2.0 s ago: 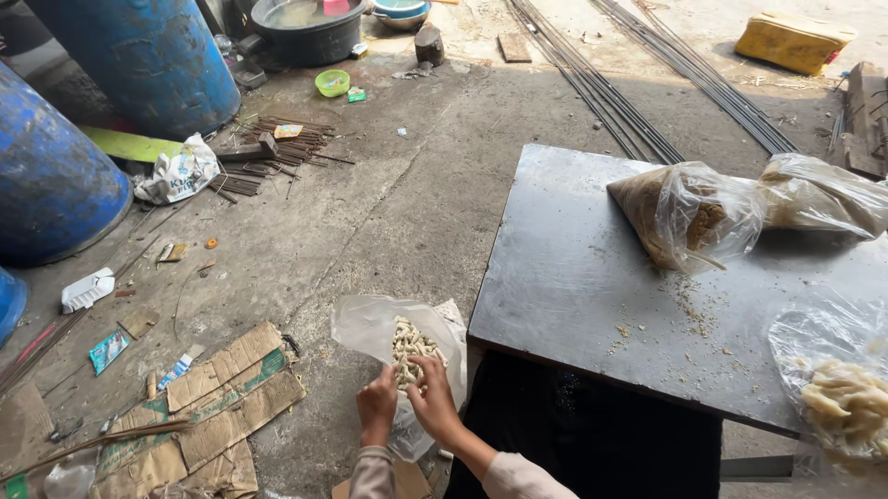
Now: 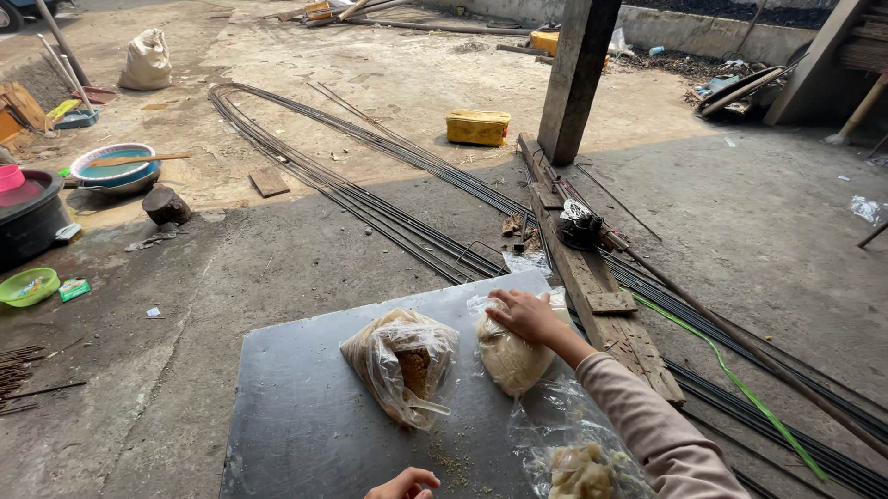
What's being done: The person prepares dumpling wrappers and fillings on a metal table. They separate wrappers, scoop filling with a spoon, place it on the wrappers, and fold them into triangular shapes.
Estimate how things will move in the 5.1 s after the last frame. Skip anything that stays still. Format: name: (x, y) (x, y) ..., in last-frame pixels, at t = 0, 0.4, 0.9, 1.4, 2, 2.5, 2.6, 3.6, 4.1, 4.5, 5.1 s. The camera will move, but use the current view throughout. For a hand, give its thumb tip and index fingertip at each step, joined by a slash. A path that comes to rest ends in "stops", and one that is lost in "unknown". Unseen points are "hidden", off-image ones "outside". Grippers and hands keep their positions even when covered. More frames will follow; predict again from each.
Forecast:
clear plastic bag of wrappers: (515, 347) (554, 388) (604, 434) (635, 424) (629, 435) (652, 464) (641, 455) (652, 440) (648, 461) outside (644, 462)
stack of triangular wrappers: hidden hidden hidden hidden hidden hidden (510, 400) (513, 389) (419, 478) outside outside
right hand: (490, 309)/(495, 295) (535, 364)/(542, 327) (588, 391)/(574, 344) (642, 363)/(630, 340) (554, 497)/(561, 459) (572, 467)/(572, 462) (588, 458)/(586, 455) (616, 468)/(613, 464) (605, 478)/(602, 476) outside outside/(604, 492)

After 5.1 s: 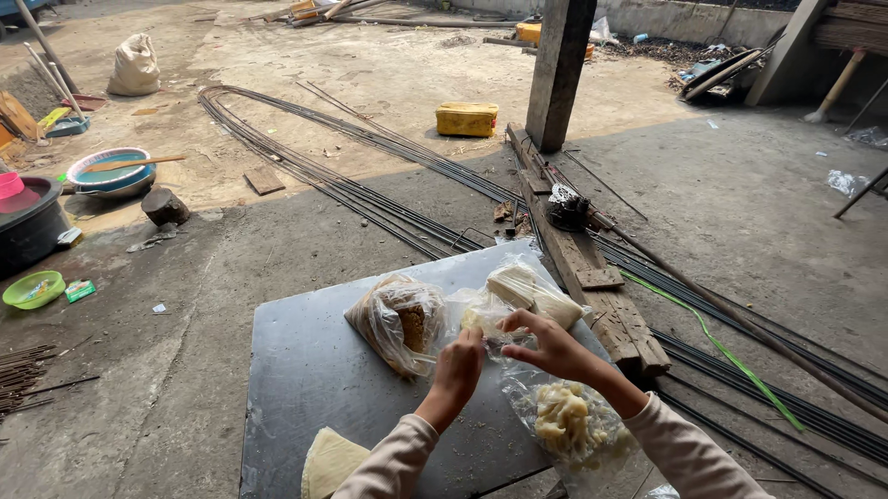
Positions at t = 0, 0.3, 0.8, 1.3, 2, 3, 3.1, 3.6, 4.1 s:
clear plastic bag of wrappers: (524, 298) (530, 291) (539, 283) (536, 277) (525, 297) (537, 292) stops
plastic sheet with pale paste: (566, 417) (566, 417) (566, 417) (566, 417) (566, 417) (567, 396) (551, 382) (554, 375) (562, 405)
left hand: (479, 343)/(478, 339) (538, 299)/(532, 267) (529, 294)/(552, 261) (525, 269)/(526, 252) (490, 279)/(474, 260) (513, 312)/(510, 313) (508, 299)/(505, 296) (498, 336)/(481, 307) (525, 377)/(516, 383)
right hand: (505, 344)/(505, 325) (531, 287)/(536, 276) (549, 260)/(555, 254) (551, 256)/(543, 249) (548, 258)/(562, 247) (627, 383)/(626, 383) (617, 370)/(618, 368) (623, 430)/(637, 459) (610, 440)/(608, 438)

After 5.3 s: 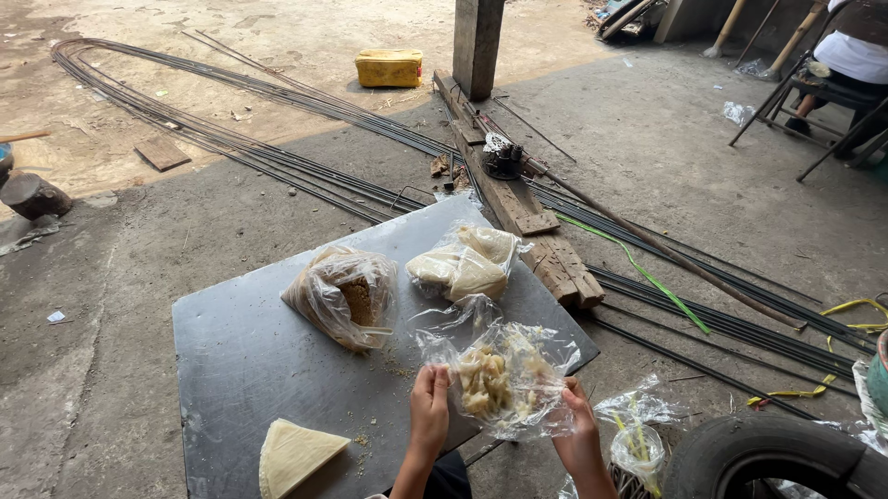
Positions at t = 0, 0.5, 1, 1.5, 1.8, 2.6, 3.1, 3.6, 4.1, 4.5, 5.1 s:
plastic sheet with pale paste: (497, 378) (528, 350) (533, 380) (527, 369) (518, 352) (502, 363) (503, 370) (504, 358) (528, 386) stops
left hand: (442, 368)/(451, 384) (532, 348)/(530, 360) (466, 348)/(483, 356) (475, 346)/(481, 351) (465, 344)/(474, 352) (420, 351)/(417, 342) (472, 373)/(458, 380) (484, 381)/(484, 374) (476, 404)/(495, 378) (496, 396)/(505, 371) (331, 471)/(322, 444)
right hand: (563, 396)/(557, 388) (558, 379)/(551, 367) (586, 396)/(573, 389) (559, 404)/(559, 402) (512, 388)/(516, 380) (589, 360)/(584, 364) (523, 325)/(527, 325) (543, 335)/(544, 330) (556, 356)/(552, 354) (562, 365)/(556, 359) (477, 447)/(468, 424)

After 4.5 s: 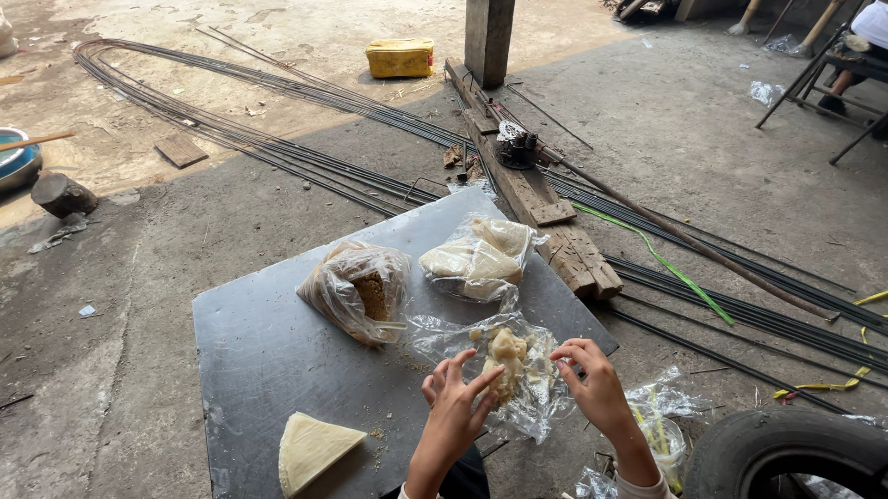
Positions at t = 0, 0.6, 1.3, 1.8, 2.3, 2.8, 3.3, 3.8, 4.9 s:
stack of triangular wrappers: (314, 446) (309, 455) (309, 467) (312, 486) (310, 478) (296, 493) outside outside outside
single thin triangular wrapper: hidden hidden hidden hidden hidden hidden hidden outside (247, 466)
left hand: (494, 396)/(502, 372) (341, 464)/(332, 439) outside outside (282, 490)/(251, 454) outside outside outside outside
right hand: (559, 366)/(554, 359) (476, 443)/(467, 422) (488, 433)/(469, 417) outside outside/(318, 480) outside/(297, 470) outside outside (322, 444)/(303, 438)

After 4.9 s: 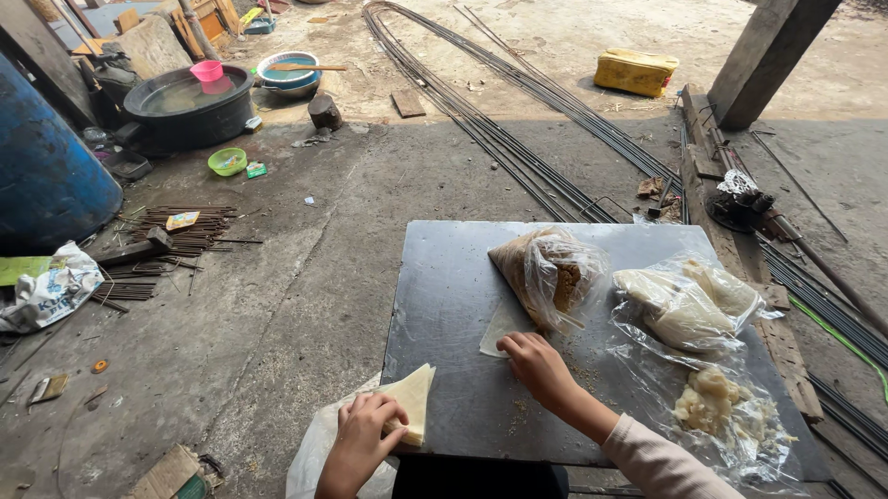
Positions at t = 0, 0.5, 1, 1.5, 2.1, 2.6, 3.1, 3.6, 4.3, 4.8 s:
stack of triangular wrappers: (407, 402) (410, 403) (404, 409) (405, 407) (402, 399) (407, 403) (409, 402) (410, 404) (415, 432) (409, 412)
single thin triangular wrapper: hidden hidden hidden hidden (442, 394) (497, 339) (495, 339) (497, 336) stops
left hand: (405, 433)/(403, 421) (411, 430)/(406, 414) (385, 409)/(377, 399) (388, 396)/(383, 390) (417, 404)/(417, 386) (386, 406)/(376, 391) (384, 402)/(379, 391) (383, 400)/(378, 396) (392, 445)/(381, 429) (384, 416)/(378, 401)
right hand: (511, 358)/(501, 347) (422, 433)/(419, 424) (409, 438)/(410, 420) (393, 432)/(409, 407) (448, 387)/(444, 379) (497, 356)/(502, 342) (504, 349)/(507, 346) (503, 354)/(511, 348) (520, 369)/(521, 367) (509, 358)/(512, 357)

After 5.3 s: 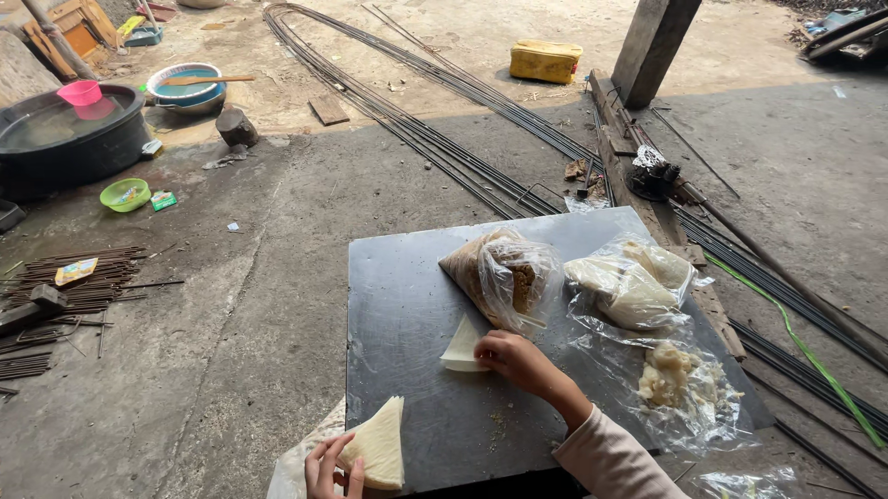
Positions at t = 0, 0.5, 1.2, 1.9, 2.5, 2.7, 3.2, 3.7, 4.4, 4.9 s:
stack of triangular wrappers: (377, 444) (402, 445) (423, 457) (413, 461) outside outside outside outside outside outside
single thin triangular wrapper: (463, 353) (493, 374) (485, 371) stops
single thin triangular wrapper: hidden hidden hidden (502, 411) (485, 398) stops
left hand: (358, 462)/(349, 439) (397, 479)/(392, 460) (422, 496)/(422, 487) outside/(413, 489) outside outside outside outside outside outside
right hand: (481, 365)/(480, 358) (511, 385)/(512, 384) outside/(464, 465) (523, 420)/(521, 414) (555, 498)/(546, 460) outside outside outside outside outside

